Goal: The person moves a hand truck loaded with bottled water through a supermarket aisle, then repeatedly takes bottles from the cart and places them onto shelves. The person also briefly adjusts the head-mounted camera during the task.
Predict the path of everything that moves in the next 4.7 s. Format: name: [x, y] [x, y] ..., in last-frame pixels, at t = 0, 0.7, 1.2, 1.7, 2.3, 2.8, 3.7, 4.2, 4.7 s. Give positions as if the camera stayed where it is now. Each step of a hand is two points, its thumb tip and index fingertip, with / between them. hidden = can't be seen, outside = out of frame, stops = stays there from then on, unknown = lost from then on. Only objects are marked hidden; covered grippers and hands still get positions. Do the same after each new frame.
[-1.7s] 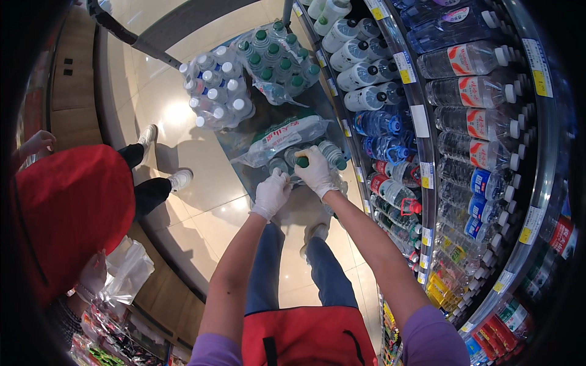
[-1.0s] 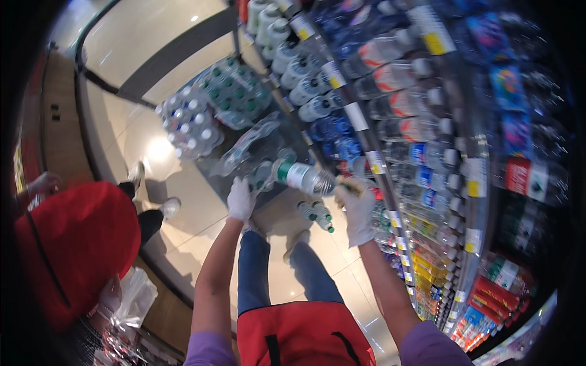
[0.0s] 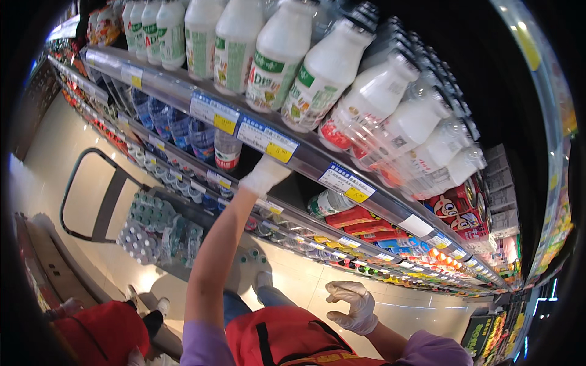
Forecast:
green-capped water bottle: [275, 202] [314, 140] hidden hidden hidden hidden hidden hidden hidden
torn plastic pack of green-capped water bottles: [181, 243] [181, 243] [181, 243] [195, 248] [226, 273] [224, 274] [234, 275] stops
left hand: [293, 161]/[294, 139] [267, 243]/[262, 232] [178, 265]/[159, 262] [204, 270]/[206, 266] [231, 293]/[234, 291] [222, 293]/[222, 283] [223, 296]/[221, 288] [219, 289]/[215, 285] [222, 280]/[221, 278]
right hand: [321, 314]/[331, 293] [286, 281]/[282, 274] [198, 237]/[214, 233] [215, 256]/[216, 256] [238, 282]/[237, 282] [239, 284]/[239, 282] [253, 286]/[256, 286] [244, 284]/[232, 274] [245, 275]/[239, 268]

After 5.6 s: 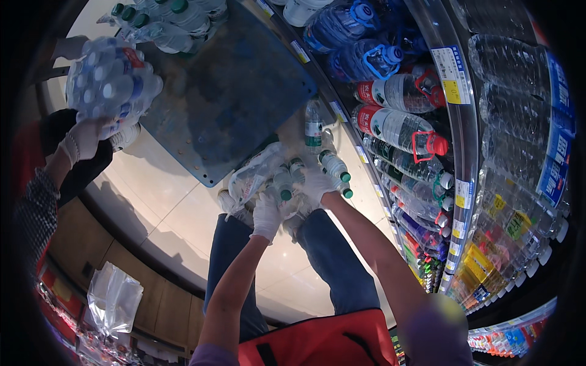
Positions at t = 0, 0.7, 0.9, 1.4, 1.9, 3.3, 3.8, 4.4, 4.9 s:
green-capped water bottle: [313, 125] [310, 131] [318, 141] [329, 147] stops
green-capped water bottle: [299, 172] [299, 172] [299, 172] [299, 172] [301, 175] [302, 177] [319, 202] hidden hidden
left hand: [283, 206]/[271, 194] [286, 214]/[277, 187] [295, 206]/[294, 188] [306, 196]/[298, 187] [305, 193]/[296, 185] [285, 210]/[268, 190] [258, 243]/[250, 224] outside unknown
right hand: [299, 180]/[302, 163] [303, 126]/[316, 115] [312, 147]/[321, 129] [330, 165]/[334, 141] [301, 185]/[314, 179] [306, 197]/[303, 181] [327, 217]/[337, 205] outside unknown

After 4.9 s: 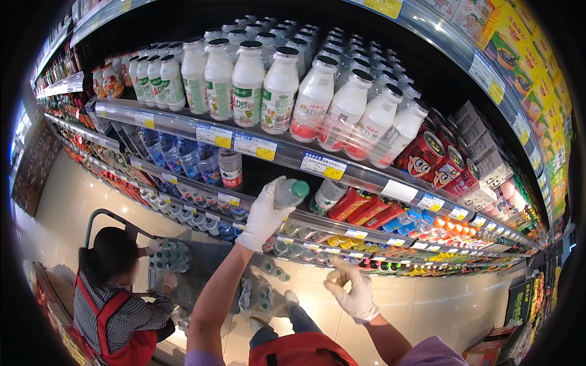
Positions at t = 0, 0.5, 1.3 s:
green-capped water bottle: [288, 193] [305, 181] [327, 165]
left hand: [293, 208]/[282, 179] [315, 181]/[310, 167] [220, 278]/[217, 272]
right hand: [325, 285]/[333, 261] [337, 284]/[337, 270] [300, 294]/[298, 291]

